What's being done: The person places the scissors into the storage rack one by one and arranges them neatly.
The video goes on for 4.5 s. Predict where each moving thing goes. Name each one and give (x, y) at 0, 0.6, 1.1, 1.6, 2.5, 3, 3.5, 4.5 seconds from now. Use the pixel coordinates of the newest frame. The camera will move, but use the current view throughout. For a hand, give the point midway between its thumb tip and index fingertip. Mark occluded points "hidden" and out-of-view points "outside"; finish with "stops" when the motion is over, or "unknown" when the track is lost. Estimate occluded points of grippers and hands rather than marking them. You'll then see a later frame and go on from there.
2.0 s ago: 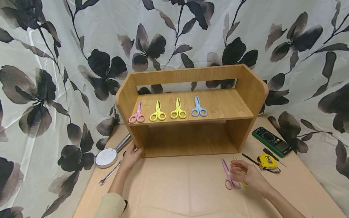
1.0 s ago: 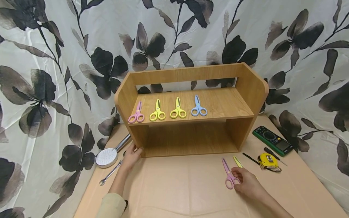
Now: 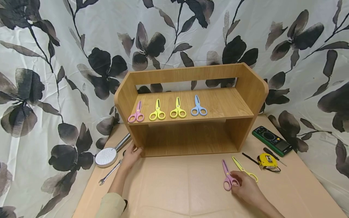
pink scissors: (228, 176) (228, 177) (229, 160) (221, 128) (217, 107) (217, 108) stops
right hand: (232, 183) (232, 183) (231, 168) (226, 136) (217, 110) (218, 113) (220, 115) (229, 137)

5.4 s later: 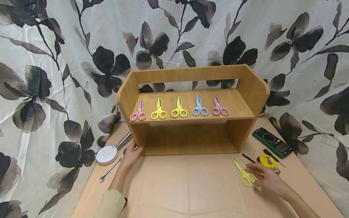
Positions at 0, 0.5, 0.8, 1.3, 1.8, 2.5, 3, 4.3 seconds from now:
yellow scissors: (244, 173) (244, 173) (244, 173) (245, 174) (245, 174) (248, 150) (241, 113) (236, 106)
right hand: (250, 177) (248, 180) (248, 181) (249, 181) (249, 180) (252, 156) (246, 120) (240, 110)

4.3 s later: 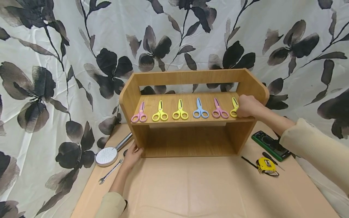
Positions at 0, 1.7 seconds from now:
right hand: (240, 112) (229, 114)

